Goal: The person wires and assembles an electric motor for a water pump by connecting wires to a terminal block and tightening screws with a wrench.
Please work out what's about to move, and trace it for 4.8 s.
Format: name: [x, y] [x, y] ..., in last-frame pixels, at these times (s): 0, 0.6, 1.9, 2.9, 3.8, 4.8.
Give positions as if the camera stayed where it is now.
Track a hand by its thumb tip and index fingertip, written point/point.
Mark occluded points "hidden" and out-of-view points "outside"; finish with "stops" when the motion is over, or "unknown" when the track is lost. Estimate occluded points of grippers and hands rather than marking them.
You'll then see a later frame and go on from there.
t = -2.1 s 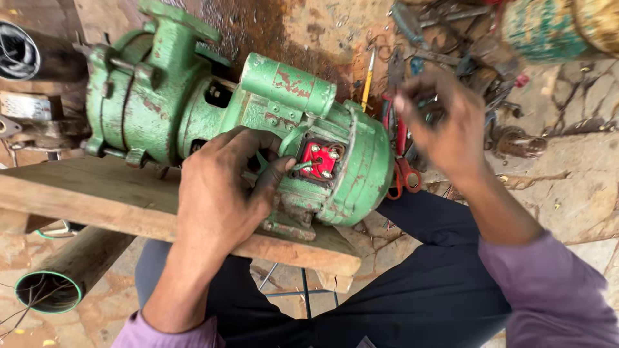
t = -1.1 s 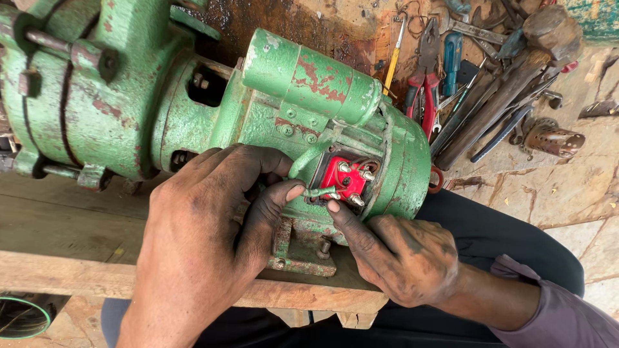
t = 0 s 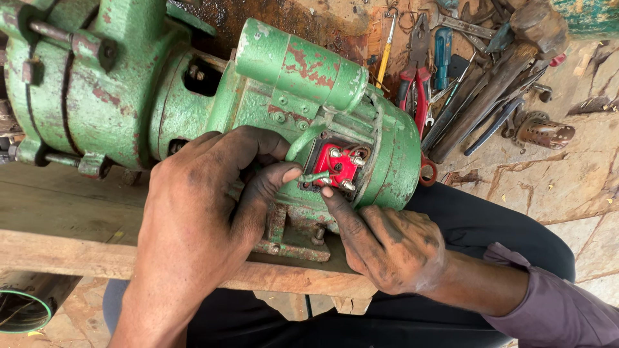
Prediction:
green capacitor wire: [297, 149] [266, 212] hidden [256, 187] hidden hidden
left hand: [291, 166]/[275, 151] [260, 205]/[233, 193] [293, 178]/[262, 178] [261, 184]/[246, 175] [291, 209]/[309, 176] [289, 202]/[300, 163]
right hand: [347, 224]/[333, 195] [309, 343]/[288, 331] [304, 344]/[289, 324] [304, 337]/[295, 335] [318, 272]/[321, 242] [315, 263]/[313, 215]

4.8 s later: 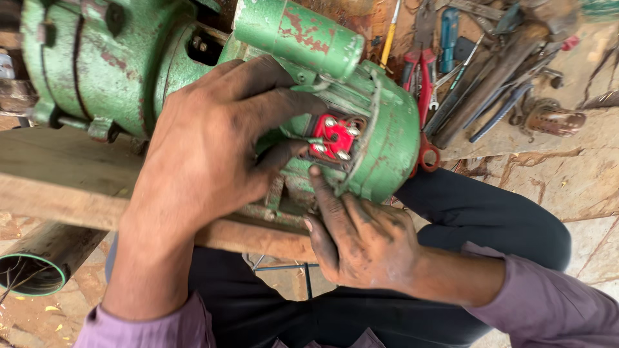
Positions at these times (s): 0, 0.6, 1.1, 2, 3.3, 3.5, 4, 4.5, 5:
green capacitor wire: hidden hidden hidden hidden [297, 75] [297, 75] [296, 68] [306, 62] [302, 60]
left hand: [294, 147]/[310, 102] [286, 158]/[295, 104] [288, 158]/[287, 106] [296, 156]/[302, 91] [279, 20]/[256, 7] [272, 15]/[251, 10] [299, 47]/[275, 23] [307, 33]/[284, 17] [299, 31]/[279, 18]
right hand: [314, 221]/[318, 171] [285, 234]/[278, 203] [321, 188]/[326, 171] [325, 167]/[336, 170] outside outside [419, 46]/[427, 34] [388, 107]/[387, 88] [408, 87]/[408, 71]

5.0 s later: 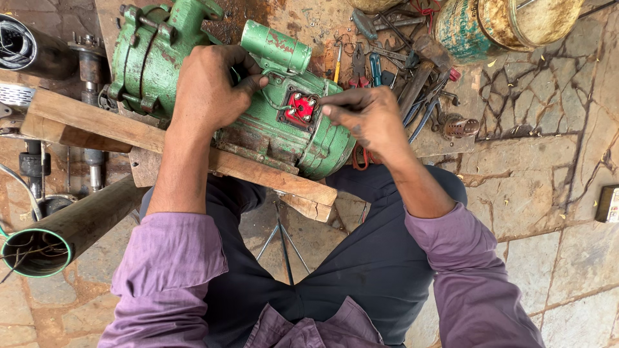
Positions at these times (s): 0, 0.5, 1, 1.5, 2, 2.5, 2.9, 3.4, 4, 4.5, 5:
left hand: [262, 79]/[252, 73] [260, 82]/[250, 76] [259, 79]/[249, 74] [264, 72]/[257, 59] [276, 92]/[278, 60] [278, 96]/[278, 61] [277, 103]/[274, 67] [282, 103]/[278, 66] [283, 106]/[280, 69] stops
right hand: [325, 109]/[324, 102] [316, 29]/[315, 21] [317, 24]/[317, 20] [294, 108]/[300, 100] [293, 113]/[298, 104] [340, 65]/[351, 61] [331, 48]/[328, 43] [351, 49]/[352, 43] [344, 48]/[343, 45] [362, 50]/[366, 37] [352, 45]/[355, 41]

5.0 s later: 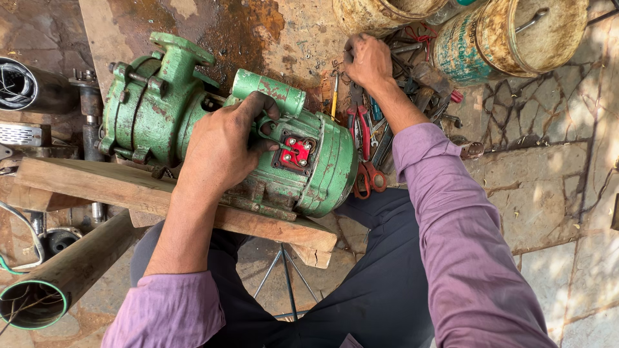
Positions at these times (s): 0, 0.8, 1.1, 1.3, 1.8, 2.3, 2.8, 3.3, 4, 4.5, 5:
left hand: [273, 147]/[269, 112] [273, 145]/[266, 112] [271, 145]/[263, 114] [273, 145]/[264, 114] [276, 146]/[268, 113] [276, 145]/[269, 112] [275, 143]/[266, 109] [270, 135]/[260, 100] [156, 146]/[151, 134] [265, 239]/[288, 234] [240, 241]/[257, 236]
right hand: [349, 55]/[352, 51] [339, 57]/[337, 51] [338, 55]/[338, 51] [335, 41]/[335, 39] [338, 38]/[335, 44] [343, 55]/[348, 53] [337, 40]/[335, 39] [339, 26]/[335, 21] [372, 112]/[371, 103] [283, 306]/[274, 297] [265, 298]/[250, 295]

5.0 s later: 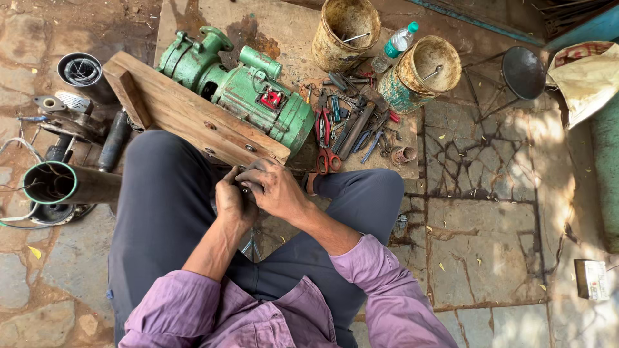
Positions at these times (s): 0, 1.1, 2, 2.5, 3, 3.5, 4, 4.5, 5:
small silver wrench: hidden [340, 119] [307, 98] [303, 99] [301, 103] [299, 106] [303, 97] [293, 88] [291, 87]
left hand: [235, 168]/[248, 167] [190, 91]/[196, 110] [267, 75]/[256, 74] [266, 74]/[256, 73] stops
right hand: [248, 187]/[239, 178] [342, 117]/[343, 115] [320, 96]/[322, 96] [313, 96]/[315, 98] [312, 104]/[312, 105] [311, 111]/[309, 111] [315, 100]/[313, 102] [300, 80]/[302, 82] [295, 77]/[296, 77]

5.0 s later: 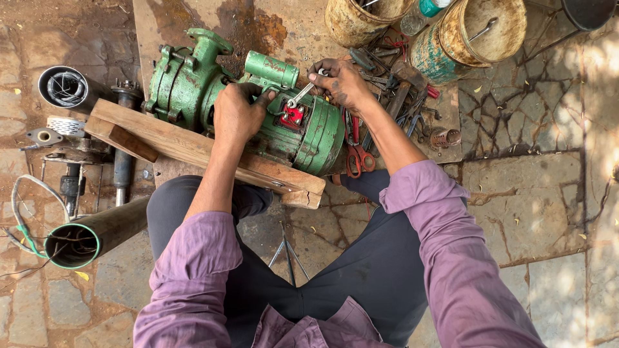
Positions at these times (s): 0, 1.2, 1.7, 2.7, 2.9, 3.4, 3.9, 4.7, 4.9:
small silver wrench: [306, 90] [332, 107] [351, 124] [321, 125] [312, 123] [314, 129] [314, 125] [313, 112] [318, 115]
left hand: [272, 92]/[260, 92] [273, 92]/[257, 83] [288, 137]/[283, 133] [280, 108]/[276, 107] [255, 102]/[250, 106] stops
right hand: [309, 78]/[310, 77] [357, 93]/[350, 102] [379, 111]/[368, 117] [343, 112]/[333, 118] [332, 107]/[323, 115] [334, 121]/[327, 127] [334, 117]/[327, 120] [326, 97]/[325, 99] [335, 110]/[331, 105]

